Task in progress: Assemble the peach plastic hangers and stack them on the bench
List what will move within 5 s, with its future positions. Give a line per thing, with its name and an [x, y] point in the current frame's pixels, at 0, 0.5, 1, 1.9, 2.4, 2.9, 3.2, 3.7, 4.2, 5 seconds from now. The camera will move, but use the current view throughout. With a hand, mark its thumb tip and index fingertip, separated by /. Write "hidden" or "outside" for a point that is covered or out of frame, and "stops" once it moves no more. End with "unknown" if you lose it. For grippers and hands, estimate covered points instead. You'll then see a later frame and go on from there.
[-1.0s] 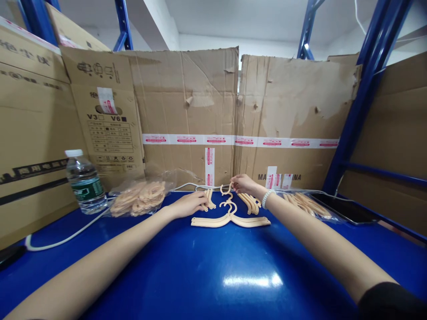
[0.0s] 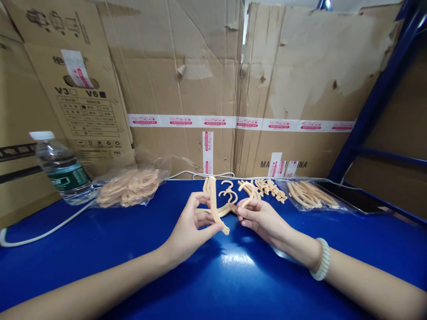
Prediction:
peach plastic hanger arm: [214, 208] [202, 222] [202, 221] [207, 223] [204, 219] [211, 213] [209, 210] [208, 210] [206, 208] [203, 207]
peach plastic hanger hook: [246, 203] [247, 195] [240, 199] [241, 203] [243, 206] [239, 209] [234, 205] [233, 203] [232, 202] [226, 205]
left hand: [223, 225]/[210, 203] [223, 226]/[214, 228] [222, 225]/[213, 227] [225, 232]/[217, 233] [228, 229]/[218, 225] [231, 237]/[221, 216] [232, 232]/[218, 218] [232, 229]/[217, 217] [231, 229]/[217, 217] [227, 227]/[215, 215]
right hand: [236, 211]/[239, 207] [234, 209]/[235, 215] [232, 215]/[231, 218] [229, 222]/[235, 226] [226, 221]/[233, 224] [224, 232]/[228, 231] [244, 191]/[240, 198] [248, 198]/[248, 202] [259, 182]/[256, 185] [236, 219]/[238, 211]

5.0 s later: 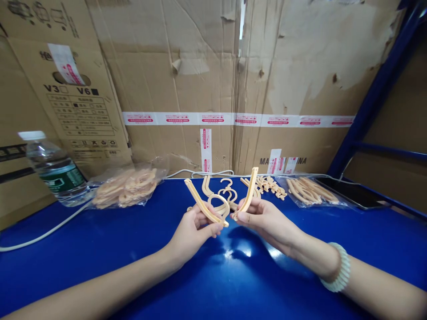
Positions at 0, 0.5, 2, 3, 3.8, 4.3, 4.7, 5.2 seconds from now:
peach plastic hanger arm: [202, 206] [204, 210] [193, 200] [209, 222] stops
peach plastic hanger hook: [225, 204] hidden [224, 188] [233, 196] stops
peach plastic hanger arm: [250, 196] [245, 208] [244, 208] [254, 219] stops
left hand: [226, 225]/[214, 214] [227, 235]/[217, 223] [217, 212]/[207, 205] [202, 216]/[201, 220] [202, 207]/[203, 212] [204, 209]/[201, 214] [203, 214]/[203, 220] [212, 227]/[216, 213]
right hand: [235, 218]/[238, 209] [230, 236]/[232, 227] [243, 196]/[246, 205] [265, 223]/[263, 217] [265, 207]/[267, 212] [263, 205]/[264, 209] [263, 209]/[271, 210] [256, 228]/[249, 206]

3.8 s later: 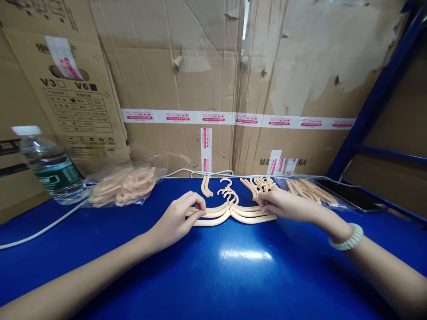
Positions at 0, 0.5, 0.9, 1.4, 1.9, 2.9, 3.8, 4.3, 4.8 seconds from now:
left hand: [202, 208]/[202, 213] [203, 209]/[201, 214] [202, 214]/[202, 221] [211, 228]/[215, 214] [205, 220]/[211, 215] [203, 219]/[206, 221] [204, 221]/[207, 220] [198, 212]/[194, 223] [203, 211]/[204, 215]
right hand: [265, 208]/[267, 213] [263, 207]/[264, 210] [263, 211]/[271, 212] [256, 229]/[249, 207] [256, 220]/[251, 211] [261, 219]/[256, 216] [254, 226]/[257, 223] [268, 315]/[272, 302] [239, 278]/[236, 288]

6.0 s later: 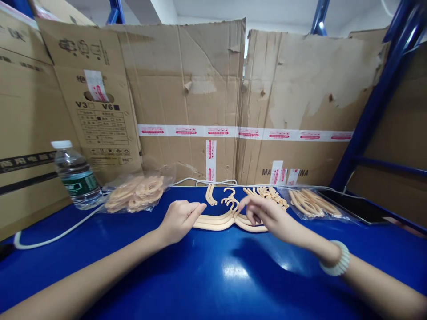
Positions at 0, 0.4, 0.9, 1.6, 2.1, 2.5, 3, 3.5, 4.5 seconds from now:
peach plastic hanger arm: [207, 196] [207, 196] [207, 197] [210, 187] [223, 207] [207, 213] [211, 220] [213, 226] [209, 218]
peach plastic hanger hook: hidden [230, 190] [229, 189] [243, 202] [244, 201] [250, 205] [245, 206] [247, 208] [239, 207]
left hand: [202, 205]/[191, 223] [201, 193]/[210, 191] [207, 201]/[210, 201] [211, 195]/[216, 196] [226, 218]/[222, 199] [222, 219]/[215, 219] [226, 224]/[218, 227] [230, 231]/[221, 236] [234, 232]/[222, 227]
right hand: [251, 209]/[238, 212] [234, 190]/[230, 190] [228, 187]/[226, 183] [244, 197]/[240, 197] [239, 218]/[240, 214] [235, 225]/[236, 219] [235, 223]/[234, 226] [235, 227]/[239, 230] [254, 194]/[251, 196]

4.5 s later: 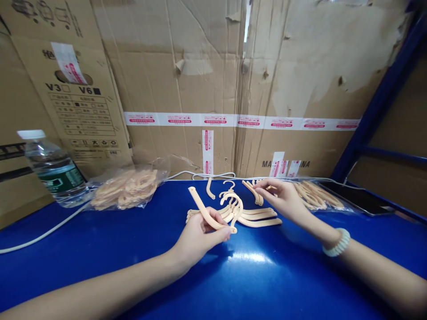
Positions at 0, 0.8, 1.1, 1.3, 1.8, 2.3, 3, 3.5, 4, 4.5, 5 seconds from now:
peach plastic hanger arm: [206, 215] [204, 214] [204, 213] [203, 212] [206, 214] [207, 215] [208, 217] [206, 215] [204, 205] [212, 233] [213, 226]
peach plastic hanger hook: [240, 203] [237, 202] [237, 200] [237, 200] [238, 201] [224, 212] [221, 218] [230, 206] [234, 187] [237, 207] [238, 202]
peach plastic hanger arm: [254, 191] [252, 186] [245, 183] [251, 184] [249, 203] [249, 205] [250, 208] [254, 207] [256, 213] [258, 235] [257, 225]
left hand: [234, 231]/[221, 225] [233, 228]/[219, 222] [234, 226]/[220, 222] [235, 227]/[221, 222] [235, 231]/[218, 221] [234, 240]/[218, 226] [237, 242]/[221, 229] [236, 234]/[223, 225] [203, 202]/[199, 199] [200, 235]/[192, 230] [198, 225]/[194, 226]
right hand: [255, 188]/[252, 191] [267, 176]/[262, 180] [258, 192]/[260, 190] [251, 207]/[253, 189] [239, 227]/[239, 216] [239, 230]/[236, 214] [238, 235]/[236, 225] [235, 229]/[239, 222] [266, 212]/[267, 212] [277, 236]/[277, 234] [275, 220]/[273, 222]

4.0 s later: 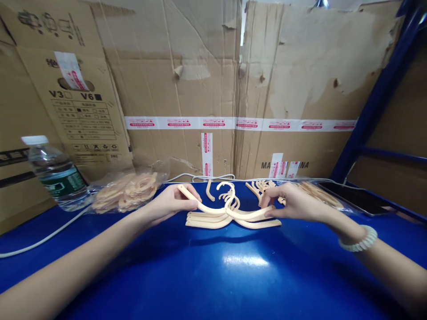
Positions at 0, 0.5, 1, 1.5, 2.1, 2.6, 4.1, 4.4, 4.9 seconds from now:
peach plastic hanger arm: [202, 207] [210, 235] [211, 228] [209, 226] stops
peach plastic hanger hook: [232, 189] [235, 209] [236, 204] [234, 201] stops
peach plastic hanger arm: [254, 214] [256, 236] [256, 227] stops
left hand: [201, 204]/[197, 201] [199, 237]/[191, 232] [197, 227]/[193, 229] [194, 221]/[189, 223] [230, 270]/[222, 277] [235, 266]/[218, 275] [240, 282]/[214, 288] [239, 282]/[214, 287] [241, 282]/[216, 284]
right hand: [264, 213]/[265, 213] [276, 237]/[276, 236] [274, 221]/[272, 223] [271, 221]/[271, 220] [250, 251]/[251, 251] [230, 286]/[235, 276] [230, 300]/[241, 295] [231, 299]/[239, 291] [235, 305]/[247, 292]

